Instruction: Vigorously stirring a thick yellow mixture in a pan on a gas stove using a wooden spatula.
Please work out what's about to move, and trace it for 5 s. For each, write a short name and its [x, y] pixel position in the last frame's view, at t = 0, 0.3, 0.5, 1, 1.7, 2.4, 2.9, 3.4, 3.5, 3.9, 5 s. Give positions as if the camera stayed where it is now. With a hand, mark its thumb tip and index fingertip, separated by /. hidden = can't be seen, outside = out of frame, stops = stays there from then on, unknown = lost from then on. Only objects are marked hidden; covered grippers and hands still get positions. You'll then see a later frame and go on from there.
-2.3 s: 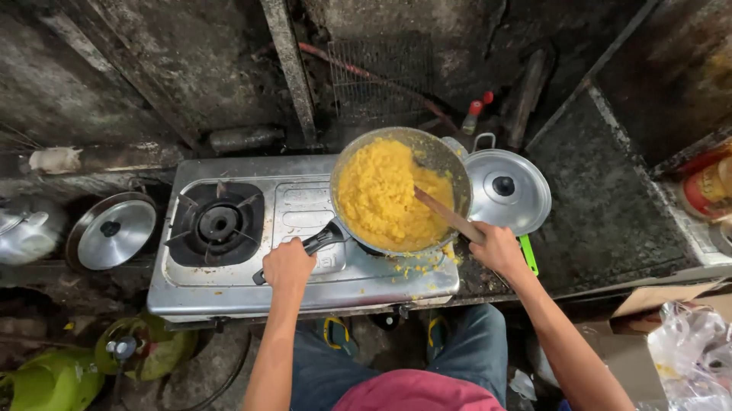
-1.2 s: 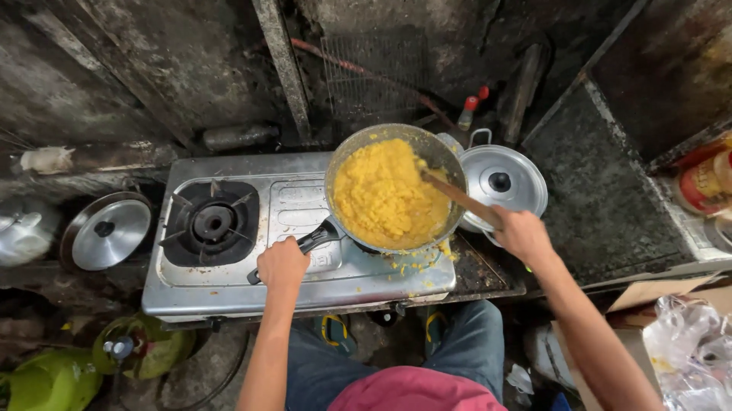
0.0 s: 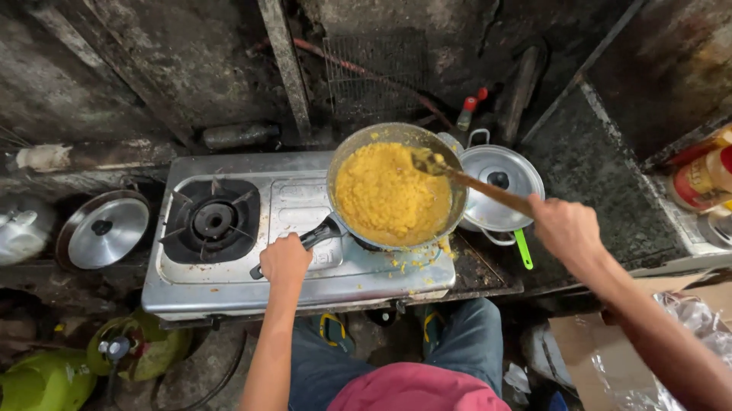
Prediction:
wooden spatula: [478, 186] [474, 205] [452, 217] [428, 216] [495, 198] [420, 235] [412, 216] [451, 225] [479, 223] [470, 240] [429, 219]
right hand: [543, 212]/[540, 210] [528, 242]/[528, 236] [489, 263]/[491, 247] [465, 264]/[474, 254] [560, 204]/[543, 193] [447, 272]/[443, 258] [440, 269]/[433, 261] [506, 273]/[501, 248] [540, 267]/[534, 244] [512, 273]/[514, 270] [443, 258]/[447, 254]

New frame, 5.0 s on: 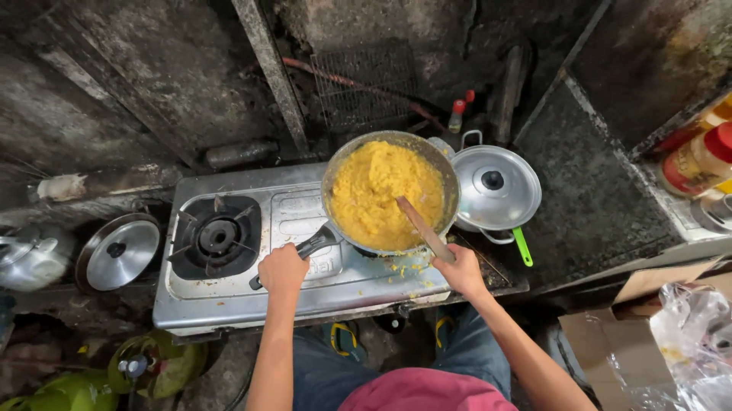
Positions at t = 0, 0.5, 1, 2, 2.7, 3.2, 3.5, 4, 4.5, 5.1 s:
wooden spatula: [420, 224] [423, 228] [416, 225] [436, 214] [436, 213] [458, 214] [434, 218] [427, 223] [440, 209] [428, 229]
right hand: [435, 261]/[440, 257] [441, 268]/[448, 258] [456, 267]/[453, 254] [480, 271]/[483, 260] [482, 274]/[484, 256] [488, 258]/[487, 237] [454, 256]/[459, 239] [449, 265]/[454, 246] [494, 268]/[487, 248] [453, 268]/[451, 247]

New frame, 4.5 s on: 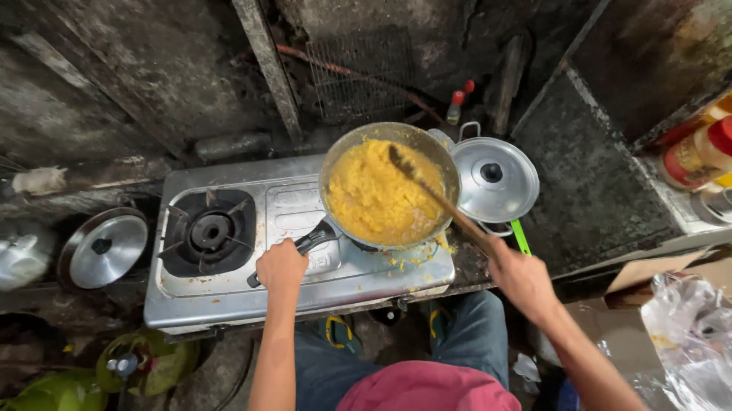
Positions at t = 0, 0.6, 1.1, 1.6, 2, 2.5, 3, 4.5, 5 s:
wooden spatula: [441, 202] [429, 222] [417, 220] [449, 211] [420, 227] [409, 227] [465, 204] [425, 241] [398, 215]
right hand: [496, 261]/[489, 242] [454, 262]/[452, 240] [457, 274]/[456, 250] [482, 255]/[481, 237] [440, 268]/[443, 247] [443, 278]/[442, 257] [514, 260]/[512, 235] [467, 304]/[471, 275] [442, 252]/[447, 245]

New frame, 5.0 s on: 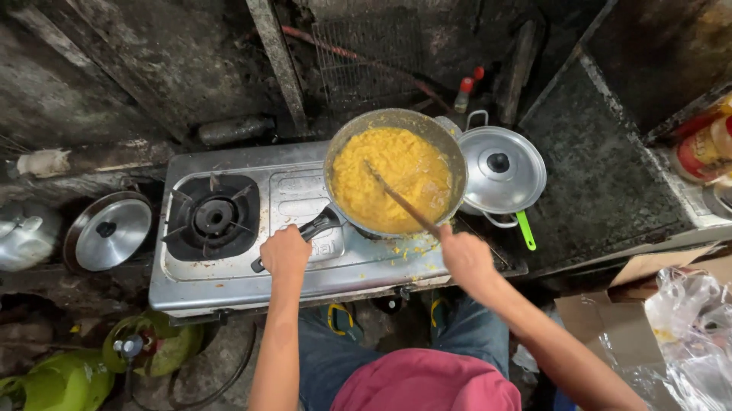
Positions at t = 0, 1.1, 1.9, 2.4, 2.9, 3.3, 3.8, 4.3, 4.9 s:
wooden spatula: [405, 204] [405, 201] [427, 209] [427, 192] [410, 190] [390, 194] [429, 185] [413, 182] [419, 190]
right hand: [449, 242]/[454, 235] [452, 217]/[456, 203] [463, 238]/[478, 215] [453, 218]/[467, 205] [431, 211]/[444, 194] [409, 214]/[423, 207] [445, 206]/[460, 202] [429, 203]/[443, 201] [440, 211]/[454, 199]

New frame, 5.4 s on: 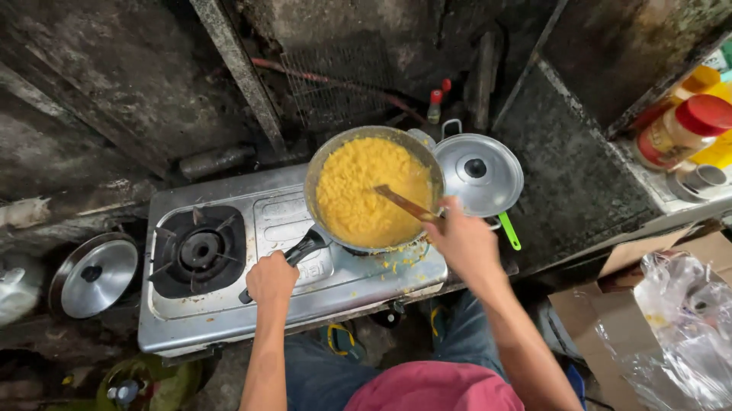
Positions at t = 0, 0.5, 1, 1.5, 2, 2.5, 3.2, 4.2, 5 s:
wooden spatula: [405, 204] [419, 205] [409, 195] [398, 214] [421, 201] [417, 198] [389, 222] [422, 225] [445, 249]
right hand: [429, 225]/[444, 208] [445, 226]/[463, 208] [430, 213]/[443, 196] [423, 227]/[432, 201] [434, 221]/[448, 205] [440, 222]/[447, 205] [410, 250]/[420, 236] [449, 258]/[460, 227] [480, 280]/[491, 242]

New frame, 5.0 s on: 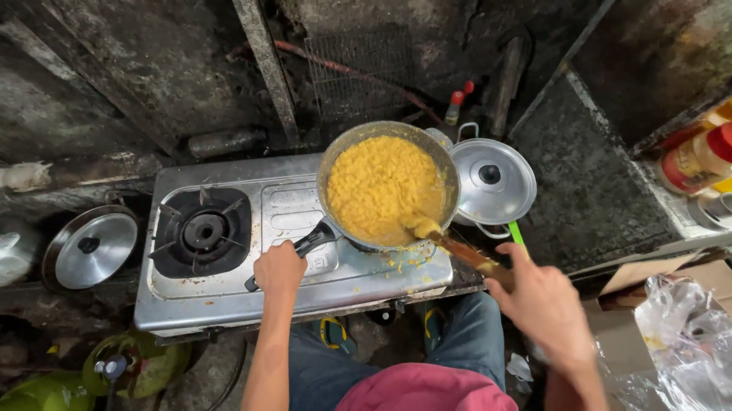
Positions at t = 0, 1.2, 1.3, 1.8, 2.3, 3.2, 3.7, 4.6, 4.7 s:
wooden spatula: [460, 250] [414, 220] [416, 221] [420, 216] [432, 227] [447, 206] [440, 220] [444, 230] [445, 230]
right hand: [494, 284]/[508, 247] [433, 265]/[446, 255] [435, 265]/[448, 253] [463, 257]/[466, 238] [468, 289]/[480, 272] [507, 254]/[518, 253] [494, 273]/[495, 251] [495, 258]/[491, 272] [493, 261]/[490, 268]

